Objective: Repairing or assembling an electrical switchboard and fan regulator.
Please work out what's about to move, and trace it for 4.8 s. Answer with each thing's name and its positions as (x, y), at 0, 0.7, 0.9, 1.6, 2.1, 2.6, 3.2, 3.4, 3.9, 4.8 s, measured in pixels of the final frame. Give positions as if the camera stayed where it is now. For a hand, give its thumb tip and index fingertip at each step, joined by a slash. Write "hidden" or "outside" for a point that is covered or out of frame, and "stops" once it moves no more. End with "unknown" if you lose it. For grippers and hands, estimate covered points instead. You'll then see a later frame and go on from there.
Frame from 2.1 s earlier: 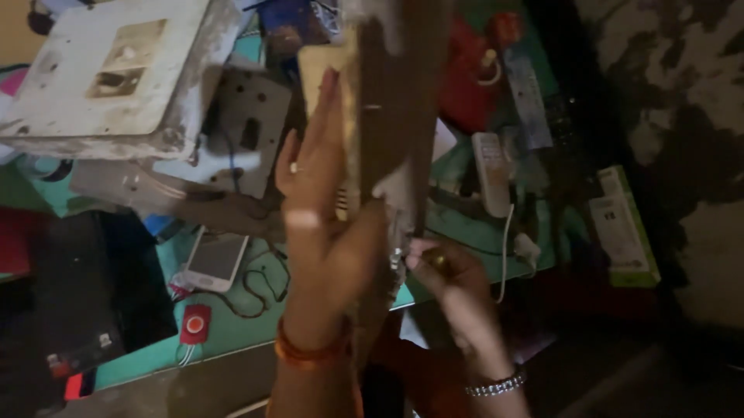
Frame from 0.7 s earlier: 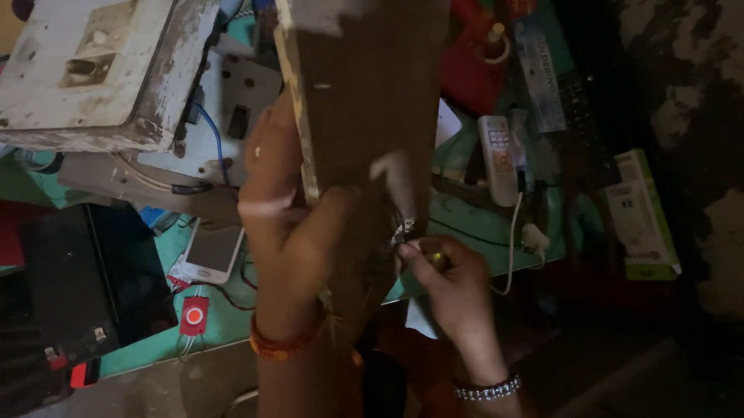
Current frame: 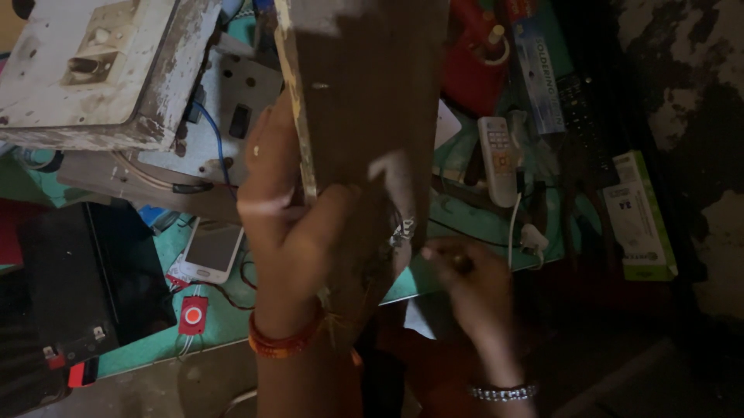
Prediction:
switchboard panel with fan regulator: (366, 122) (369, 133) (369, 133) (361, 131) (360, 135) (344, 129) (334, 129) (335, 132) (325, 132) (336, 139)
yellow screwdriver: (458, 260) (444, 250) (445, 253) (427, 286) (437, 284) (374, 330) (378, 338) (376, 337) (377, 329) (381, 320)
left hand: (339, 191)/(318, 96) (342, 198)/(319, 112) (342, 197)/(321, 104) (333, 193)/(309, 99) (346, 192)/(311, 100) (332, 175)/(273, 96) (303, 178)/(260, 84) (310, 162)/(267, 70) (302, 157)/(261, 70) (311, 143)/(284, 70)
right hand: (427, 257)/(430, 251) (416, 243)/(422, 238) (417, 242)/(423, 239) (392, 279)/(393, 274) (407, 275)/(406, 269) (331, 336)/(376, 305) (355, 319)/(385, 306) (347, 321)/(379, 303) (358, 306)/(385, 281) (361, 292)/(382, 277)

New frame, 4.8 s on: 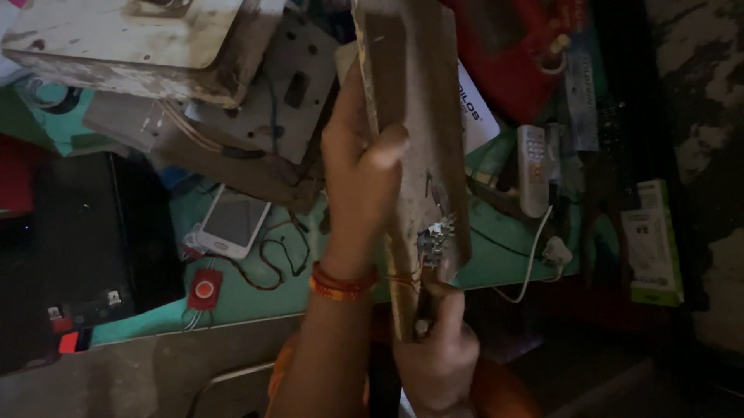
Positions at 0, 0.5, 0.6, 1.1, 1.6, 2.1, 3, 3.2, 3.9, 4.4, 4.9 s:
switchboard panel with fan regulator: (413, 134) (420, 139) (427, 138) (440, 137) (427, 131) (410, 88) (423, 138) (421, 141) (413, 124) (469, 115) (526, 134)
yellow screwdriver: (423, 325) (436, 325) (437, 325) (485, 309) (472, 281) (481, 259) (442, 322) (452, 316) (483, 297) (501, 285) (562, 319)
left hand: (397, 134)/(378, 55) (401, 125)/(348, 40) (417, 121)/(373, 48) (473, 129)/(440, 49) (464, 117)/(428, 56) (524, 144)/(497, 84) (364, 125)/(383, 136) (353, 136)/(367, 164) (311, 143)/(336, 174) (309, 144)/(331, 172) (308, 143)/(328, 152)
right hand: (403, 294)/(428, 282) (406, 294)/(433, 284) (403, 292)/(431, 282) (462, 309)/(458, 281) (445, 265)/(443, 243) (452, 246)/(475, 211) (423, 310)/(450, 269) (410, 275)/(447, 256) (448, 266)/(471, 239) (508, 241)/(519, 235) (578, 267)/(566, 261)

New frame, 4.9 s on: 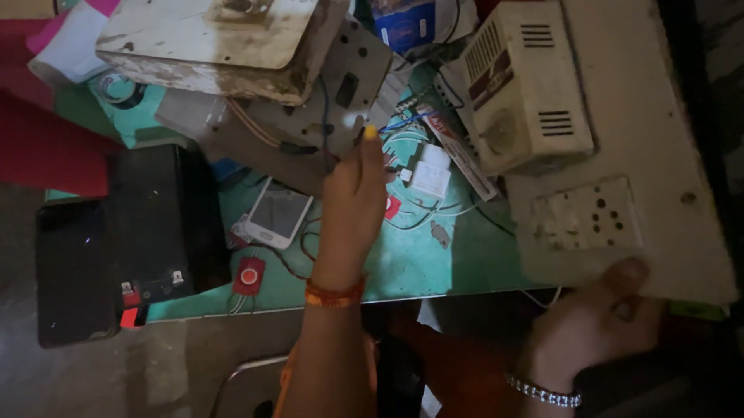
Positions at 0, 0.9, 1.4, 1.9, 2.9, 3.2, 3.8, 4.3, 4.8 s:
switchboard panel with fan regulator: (581, 134) (509, 133) (470, 157) (466, 149) (472, 149) (488, 150) stops
yellow screwdriver: (623, 309) hidden hidden (457, 297) (579, 231) (552, 202) (567, 212) stops
white charger with cable: (599, 252) (599, 252) (599, 252) (599, 252) (599, 252) (599, 252) (591, 275) (672, 301) (665, 341)
left hand: (371, 139)/(384, 148) (431, 228)/(423, 184) (417, 226)/(406, 193) (417, 223)/(405, 191) (431, 219)/(412, 184) (457, 235)/(447, 200) (508, 229)/(510, 203) (534, 227)/(538, 207) (634, 323)/(677, 298)
right hand: (633, 263)/(617, 259) (575, 262)/(535, 259) (535, 253)/(496, 251) (498, 249)/(490, 252) (591, 259)/(588, 251) (550, 234)/(557, 234) (594, 277)/(609, 264) (697, 311)/(679, 305) (675, 349)/(662, 330)

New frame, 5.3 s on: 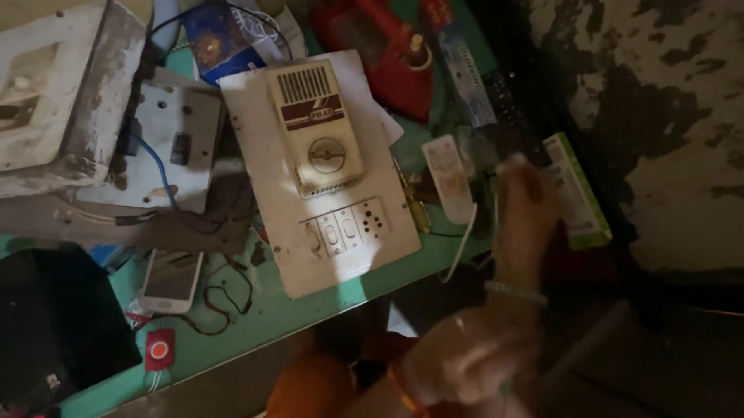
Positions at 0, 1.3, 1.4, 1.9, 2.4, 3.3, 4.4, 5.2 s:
white charger with cable: (514, 166) hidden hidden hidden (462, 165) stops
white remote control: (449, 178) (451, 196) (456, 195) (446, 191) (432, 196) stops
green wire: hidden (500, 159) (506, 159) (512, 151) (517, 143) hidden (393, 364) (348, 346)
left hand: (510, 349)/(514, 327) (472, 245)/(454, 200) (465, 240)/(454, 191) (483, 239)/(491, 192) (456, 209)/(446, 167) (427, 221)/(432, 198) (322, 251)/(340, 230) (366, 276)/(374, 249)
right hand: (515, 164)/(511, 175) (527, 175)/(539, 168) (539, 180)/(550, 170) (505, 169)/(496, 172) (567, 192)/(568, 178) (643, 246)/(632, 221) (484, 275)/(466, 255) (402, 264)/(411, 241)

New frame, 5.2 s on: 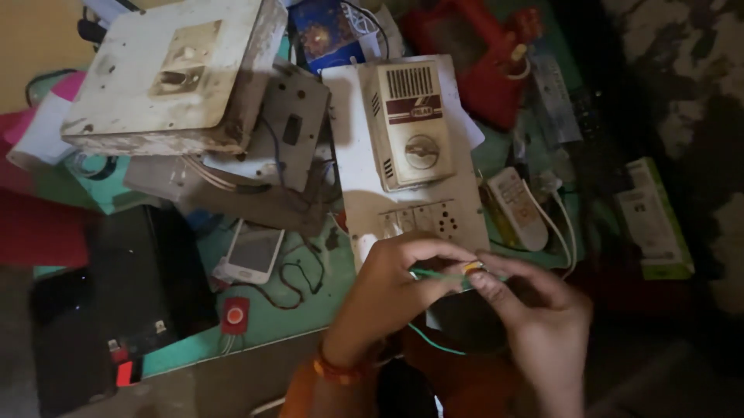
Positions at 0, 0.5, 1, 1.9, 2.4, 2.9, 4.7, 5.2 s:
switchboard panel with fan regulator: (403, 163) (403, 163) (403, 163) (398, 178) (419, 163) (442, 148) (573, 218) (574, 259)
green wire: (436, 343) (401, 351) (389, 348) hidden hidden hidden hidden hidden
left hand: (457, 279)/(467, 255) (423, 254)/(429, 246) (423, 283)/(406, 209) (347, 206)/(344, 199) (353, 210)/(358, 207) (345, 201)/(361, 199) (554, 325)/(564, 298) (523, 331)/(521, 301)
right hand: (485, 274)/(494, 253) (477, 284)/(483, 254) (490, 247)/(489, 240) (479, 236)/(477, 233) (505, 222)/(504, 206) (504, 244)/(519, 219) unknown

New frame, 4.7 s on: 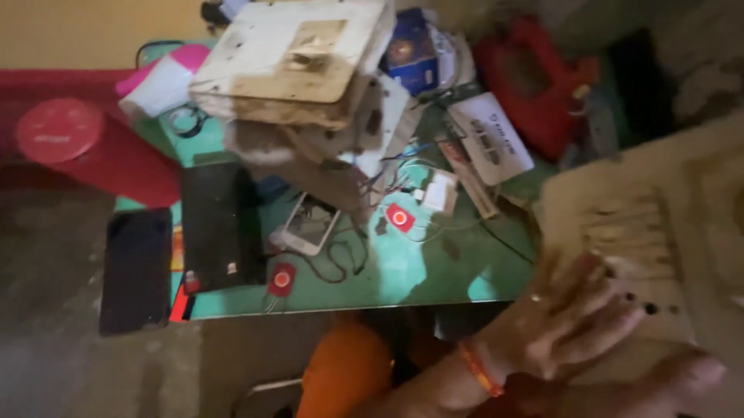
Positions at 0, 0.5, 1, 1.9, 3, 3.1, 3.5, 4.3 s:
switchboard panel with fan regulator: (657, 244) (654, 279) (525, 158) (494, 149) (480, 154) (476, 156) (480, 155) (489, 157)
left hand: (619, 339)/(636, 313) (608, 326)/(609, 300) (481, 263)/(485, 256) (433, 244)/(441, 227) (413, 247)/(403, 222) (404, 247)/(399, 226) (399, 239)/(398, 219) (429, 233)/(429, 221)

